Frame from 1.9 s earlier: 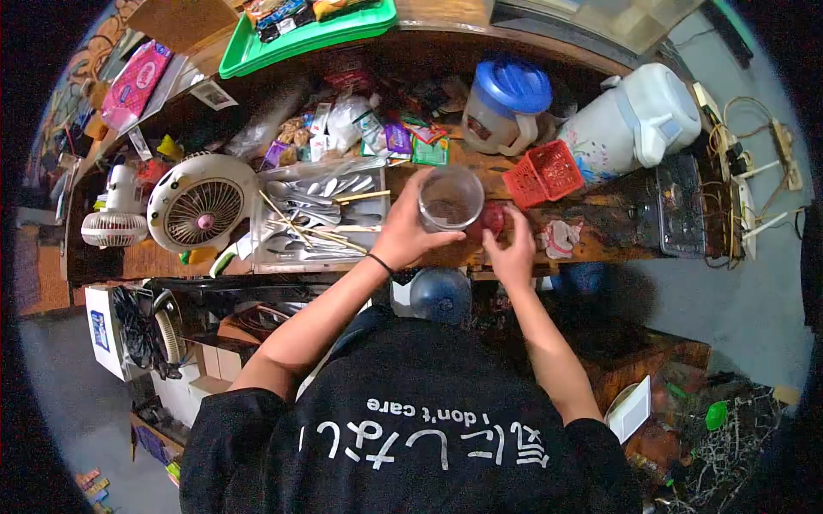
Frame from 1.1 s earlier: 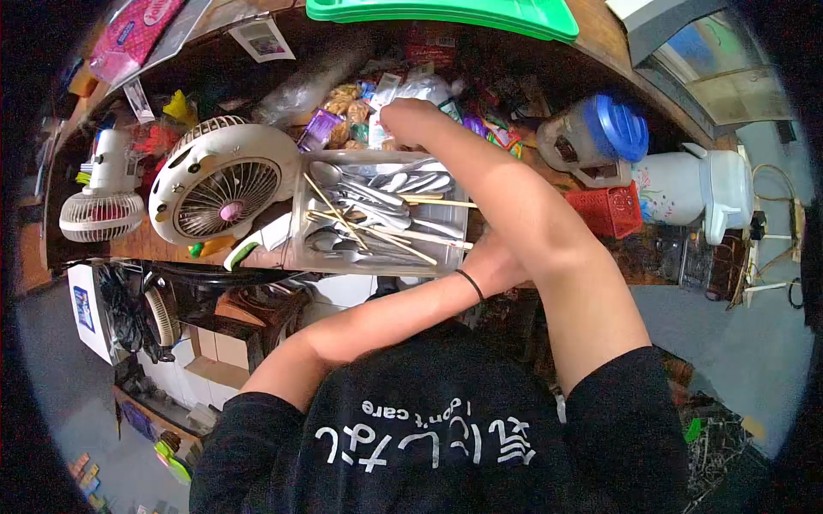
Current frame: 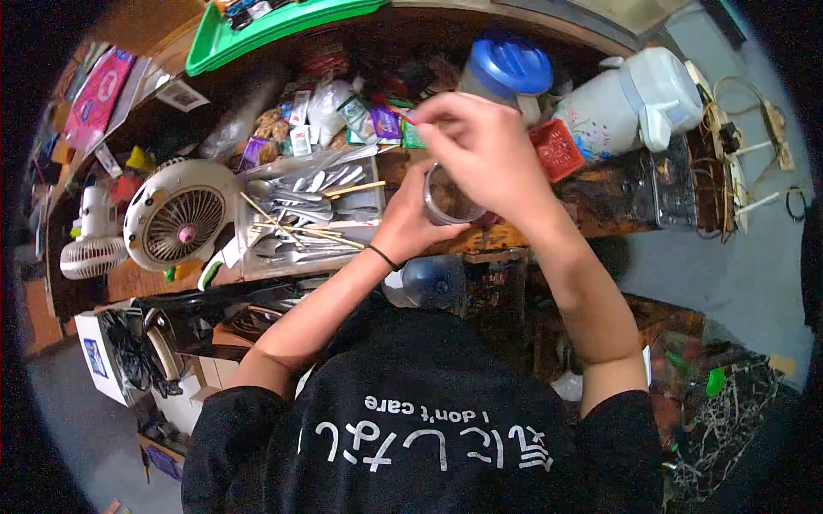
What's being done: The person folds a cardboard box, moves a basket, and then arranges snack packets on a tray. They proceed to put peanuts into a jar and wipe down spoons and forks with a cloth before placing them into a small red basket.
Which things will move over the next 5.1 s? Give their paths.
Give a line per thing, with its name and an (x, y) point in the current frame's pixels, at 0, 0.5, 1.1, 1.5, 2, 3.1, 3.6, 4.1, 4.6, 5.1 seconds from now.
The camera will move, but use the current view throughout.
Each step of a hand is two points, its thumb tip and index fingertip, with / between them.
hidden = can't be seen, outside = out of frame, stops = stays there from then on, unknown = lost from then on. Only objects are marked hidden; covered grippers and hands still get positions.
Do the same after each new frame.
small peanut packet: hidden hidden (339, 136) (327, 123) (458, 154) hidden hidden hidden hidden hidden
small peanut packet: hidden hidden hidden (266, 123) (339, 153) (450, 193) hidden hidden hidden hidden
small peanut packet: hidden hidden hidden hidden hidden hidden hidden hidden (276, 132) (251, 227)
left hand: (462, 224)/(439, 161) (459, 225)/(451, 184) (285, 141)/(280, 141) (269, 140)/(268, 139) (322, 147)/(324, 139) (446, 183)/(438, 173) (440, 230)/(431, 160) (270, 134)/(266, 117) (278, 140)/(271, 134) (237, 219)/(250, 213)
right hand: (425, 127)/(425, 117) (334, 138)/(333, 136) (337, 130)/(333, 121) (333, 118)/(321, 116) (481, 164)/(473, 146) (480, 191)/(490, 166) (445, 180)/(451, 179) (416, 118)/(417, 114) (297, 128)/(295, 123) (268, 127)/(264, 112)

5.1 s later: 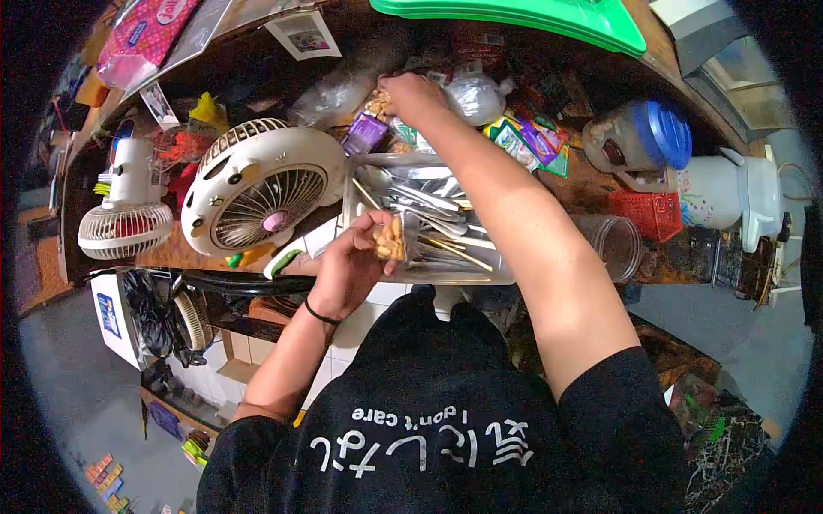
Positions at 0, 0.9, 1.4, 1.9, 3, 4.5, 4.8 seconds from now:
small peanut packet: (390, 238) (574, 236) (605, 234) (641, 253) hidden hidden hidden
small peanut packet: (379, 103) (645, 256) hidden hidden hidden hidden hidden
small peanut packet: hidden hidden hidden hidden hidden (386, 91) (461, 209)
small peanut packet: hidden hidden hidden hidden hidden (432, 113) (518, 176)
left hand: (372, 225)/(388, 218) (575, 241)/(576, 221) (610, 245)/(604, 228) (642, 262)/(645, 232) (409, 122)/(397, 110) (375, 88)/(376, 79) (449, 187)/(462, 185)
right hand: (388, 104)/(383, 83) (654, 264)/(653, 261) (619, 246)/(632, 244) (645, 268)/(646, 256) (543, 157)/(539, 138) (427, 137)/(430, 118) (514, 193)/(516, 164)

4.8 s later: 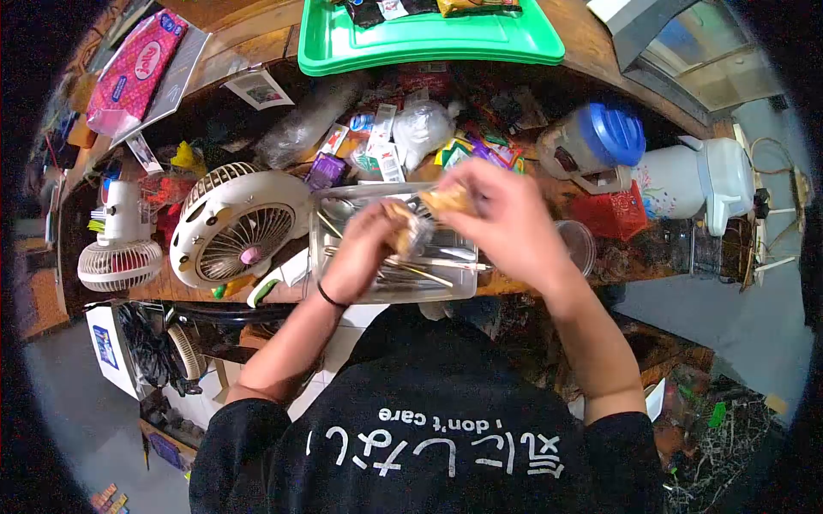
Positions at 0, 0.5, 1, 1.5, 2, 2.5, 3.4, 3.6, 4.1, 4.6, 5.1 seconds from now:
small peanut packet: (408, 233) (536, 258) (569, 268) (570, 278) hidden hidden hidden hidden hidden hidden hidden
small peanut packet: (447, 199) (610, 251) hidden hidden hidden hidden hidden hidden hidden hidden hidden
clear plastic cutlery tray: (393, 247) (393, 247) (393, 247) (393, 247) (403, 248) (398, 268) (400, 242) (400, 237) (401, 206) (399, 199) (398, 199)
left hand: (394, 214)/(408, 211) (537, 262)/(538, 239) (565, 282)/(559, 244) (587, 280)/(591, 245) (336, 263)/(320, 241) (327, 317)/(314, 273) (338, 281)/(317, 248) (367, 283)/(329, 242) (364, 247)/(335, 222) (361, 244)/(330, 223) (554, 305)/(542, 240)
right hand: (444, 216)/(445, 188) (616, 263)/(628, 243) (608, 259)/(614, 243) (592, 271)/(598, 255) (478, 278)/(481, 257) (468, 275)/(480, 261) (469, 258)/(479, 238) (467, 260)/(484, 233) (459, 224)/(482, 194) (505, 326)/(513, 297) (545, 274)/(563, 237)

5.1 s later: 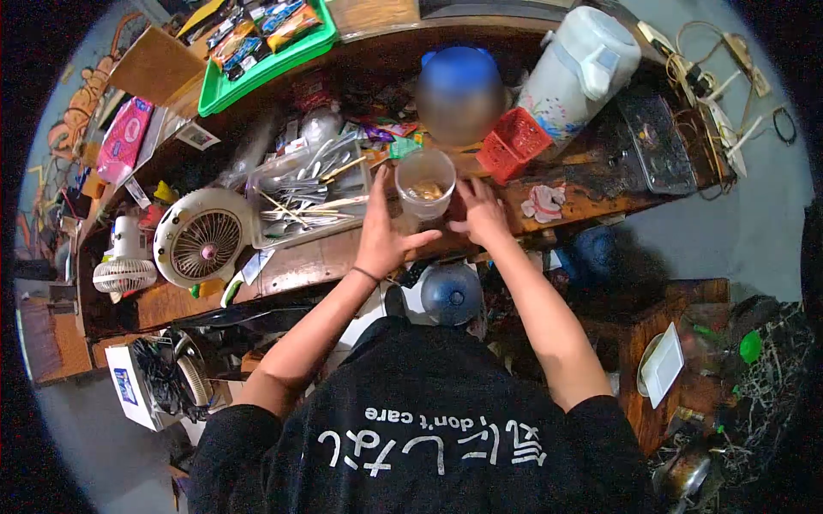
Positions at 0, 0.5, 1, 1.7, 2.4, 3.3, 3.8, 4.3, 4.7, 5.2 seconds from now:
clear plastic jar: (424, 188) (473, 221) (528, 280) (528, 298) (522, 297) (525, 294) (475, 244) outside outside hidden
pink jar lid: (459, 206) (555, 215) (579, 262) (580, 288) (577, 288) (567, 276) (484, 202) (393, 11) outside hidden
left hand: (437, 231)/(388, 169) (475, 261)/(457, 196) (525, 312)/(533, 241) (522, 330)/(542, 270) (516, 330)/(537, 266) (521, 324)/(529, 260) (499, 276)/(460, 204) outside outside (356, 173)/(348, 156)
right hand: (457, 222)/(460, 181) (553, 230)/(574, 186) (584, 288)/(601, 234) (593, 312)/(575, 265) (586, 311)/(572, 265) (557, 292)/(563, 259) (580, 218)/(546, 192) (469, 266)/(482, 217) (448, 257)/(467, 232) (495, 159)/(514, 142)

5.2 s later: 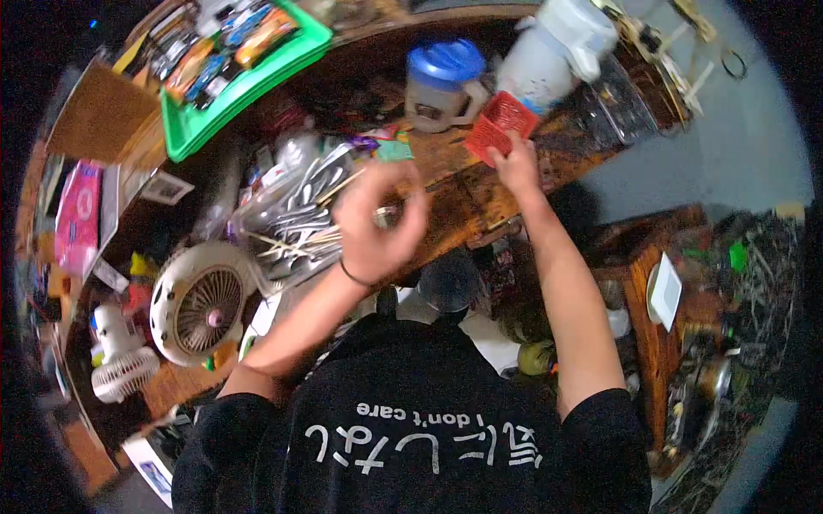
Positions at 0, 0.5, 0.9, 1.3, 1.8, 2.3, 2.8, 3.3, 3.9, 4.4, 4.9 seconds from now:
small red basket: (502, 128) (433, 173) (419, 157) (419, 157) (419, 157) (423, 186) (416, 179) stops
red and white cloth: (536, 174) (536, 174) (536, 174) (530, 172) (509, 185) (463, 211) (481, 205) (397, 234) (385, 222) (387, 223) (396, 227)
metal fork: hidden hidden hidden hidden hidden hidden hidden (376, 261) (386, 232) (394, 207) (408, 181)
left hand: (417, 191)/(409, 173) (420, 295)/(416, 285) (433, 296)/(426, 286) (297, 253)/(292, 248) (292, 224)/(290, 213) (291, 225)/(297, 212) (249, 204)/(244, 200) (387, 270)/(392, 273) (398, 257)/(407, 261) (396, 237)/(408, 263) (399, 241)/(403, 265)
right hand: (493, 145)/(507, 126) (451, 190)/(456, 183) (471, 211)/(477, 180) (511, 175)/(521, 154) (492, 175)/(490, 178) (459, 177)/(462, 186) (482, 177)/(477, 177) (386, 225)/(385, 212) (386, 229)/(396, 217) (391, 221)/(380, 211) (397, 210)/(385, 219)

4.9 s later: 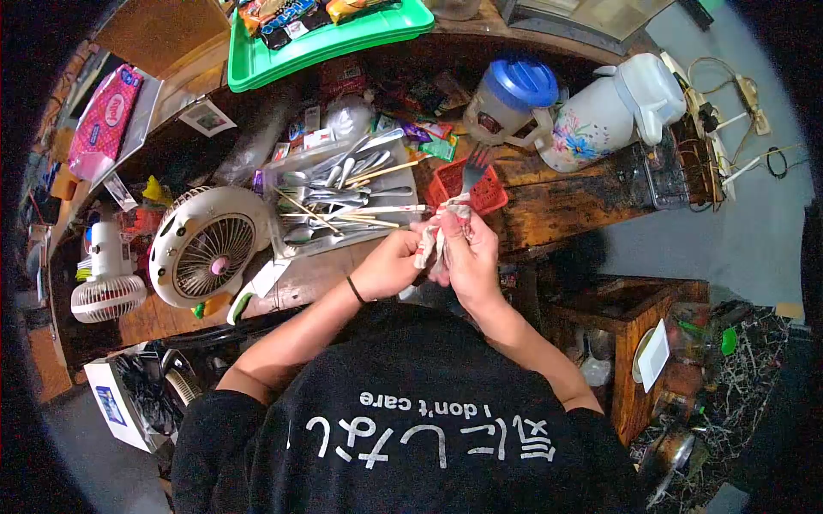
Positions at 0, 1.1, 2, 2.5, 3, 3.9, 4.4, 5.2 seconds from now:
small red basket: (468, 188) (486, 188) (465, 182) (458, 193) stops
red and white cloth: (440, 229) (505, 259) (498, 235) (499, 258) (448, 287) (380, 239) (397, 247) (454, 204)
metal fork: (465, 188) hidden (493, 218) (491, 224) hidden hidden hidden hidden
metal spoon: hidden hidden hidden hidden hidden (363, 205) (405, 211) (458, 233)
left hand: (439, 243)/(435, 268) (481, 188)/(491, 178) (489, 227)/(485, 213) (482, 238)/(480, 215) (339, 207)/(340, 195) (322, 214)/(319, 214) (389, 258)/(395, 231) (451, 242)/(455, 244)
right hand: (449, 213)/(433, 217) (514, 240)/(505, 240) (500, 210)/(488, 214) (518, 225)/(499, 236) (448, 271)/(438, 276) (376, 214)/(380, 214) (399, 226)/(402, 225) (468, 197)/(477, 205)

